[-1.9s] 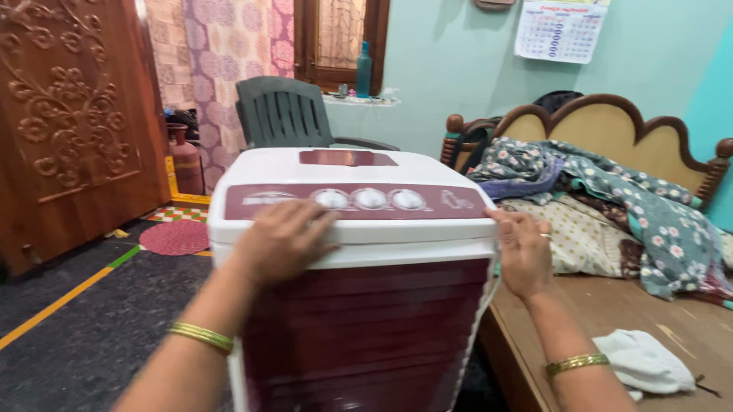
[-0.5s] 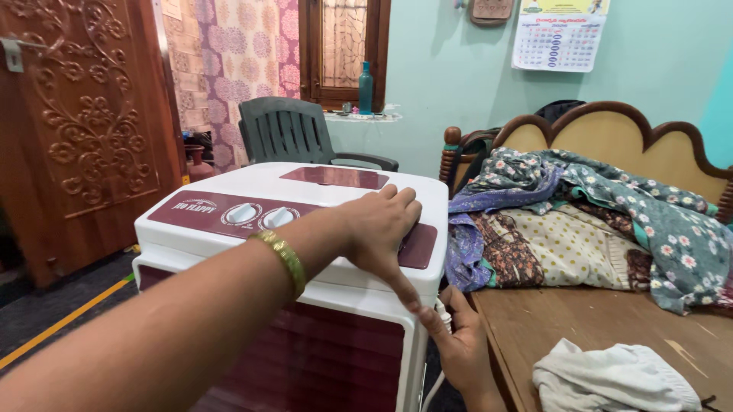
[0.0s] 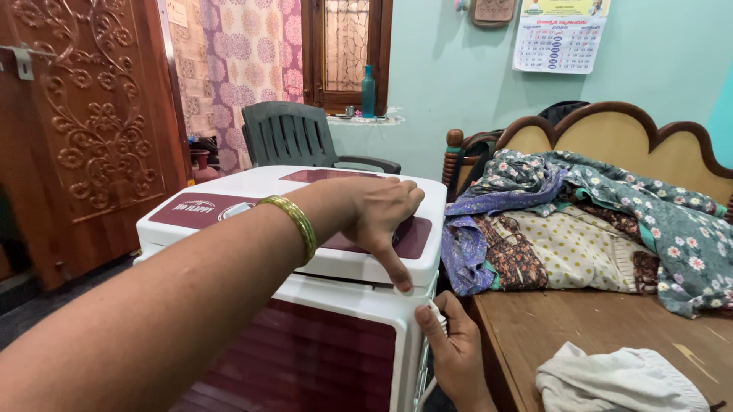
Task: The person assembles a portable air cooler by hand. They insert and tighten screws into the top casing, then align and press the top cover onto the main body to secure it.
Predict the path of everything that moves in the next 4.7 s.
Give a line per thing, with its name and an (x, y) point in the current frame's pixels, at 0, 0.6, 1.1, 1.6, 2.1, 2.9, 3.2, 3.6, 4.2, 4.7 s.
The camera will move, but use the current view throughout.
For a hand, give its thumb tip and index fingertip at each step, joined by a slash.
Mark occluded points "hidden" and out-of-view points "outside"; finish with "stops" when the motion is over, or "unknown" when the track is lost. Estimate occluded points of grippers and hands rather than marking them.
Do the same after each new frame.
white and maroon air cooler body: (304, 343) (266, 332) (262, 323) (258, 317) (254, 316) (256, 301) (202, 304) (202, 314) (262, 321) (207, 318)
white cooler top cover with maroon control panel: (304, 212) (276, 199) (267, 194) (263, 194) (259, 190) (256, 188) (216, 190) (209, 195) (265, 209) (231, 210)
left hand: (399, 294)/(392, 209) (318, 271)/(343, 220) (254, 243)/(267, 207) (260, 236)/(269, 211) (199, 224)/(193, 208) (249, 272)/(187, 246) (278, 309)/(226, 258) (234, 286)/(207, 204) (323, 297)/(304, 233) (258, 314)/(177, 227)
right hand: (423, 310)/(423, 320) (378, 274)/(387, 230) (353, 252)/(364, 212) (343, 244)/(346, 209) (349, 222)/(353, 206) (343, 197)/(351, 195) (247, 240)/(258, 220) (244, 264)/(260, 232) (383, 243)/(383, 225) (199, 289)/(223, 226)

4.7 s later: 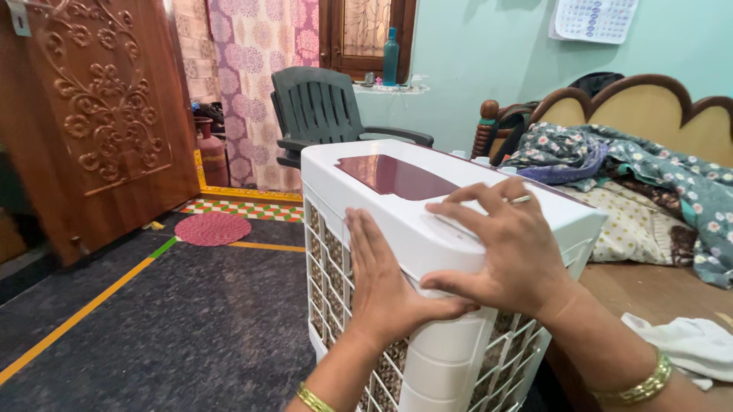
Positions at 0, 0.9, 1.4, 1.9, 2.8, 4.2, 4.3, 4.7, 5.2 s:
white and maroon air cooler body: (429, 309) (437, 285) (439, 280) (438, 275) (438, 301) (449, 313) (450, 315) (434, 322) (423, 327)
white cooler top cover with maroon control panel: (441, 195) (459, 178) (464, 178) (466, 174) (473, 198) (516, 197) (517, 197) (482, 187) (449, 183)
left hand: (470, 304)/(357, 211) (462, 275)/(400, 219) (472, 276)/(390, 220) (475, 276)/(405, 232) (493, 328)/(424, 294) (346, 224)/(304, 175) (348, 201)/(311, 153) (336, 183)/(310, 150) (326, 178)/(304, 150)
right hand: (429, 280)/(438, 212) (410, 208)/(424, 176) (407, 231)/(426, 174) (412, 219)/(399, 191) (363, 222)/(383, 169) (314, 170)/(365, 158) (309, 164)/(360, 156) (396, 214)/(420, 155) (533, 248)/(572, 187)

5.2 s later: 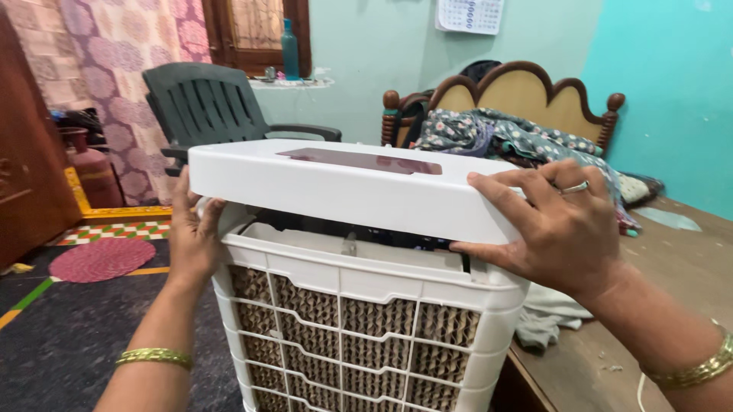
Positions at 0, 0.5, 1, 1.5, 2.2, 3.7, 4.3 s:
white and maroon air cooler body: (361, 338) (361, 342) (350, 340) (361, 344) (327, 317) (472, 317) (472, 317)
white cooler top cover with maroon control panel: (364, 181) (361, 180) (364, 203) (382, 200) (353, 191) (378, 176) (378, 176)
small metal screw: hidden hidden hidden hidden hidden (659, 358) (594, 327)
left hand: (220, 197)/(186, 167) (221, 205)/(187, 164) (211, 203)/(194, 174) (235, 191)/(194, 184) (498, 284)/(457, 227) (659, 408)/(633, 367) (622, 371)/(601, 328)
right hand: (456, 245)/(483, 178) (447, 251)/(472, 180) (459, 247)/(478, 214) (515, 245)/(507, 208) (507, 178)/(470, 181) (660, 358)/(655, 352) (600, 327)/(607, 325)

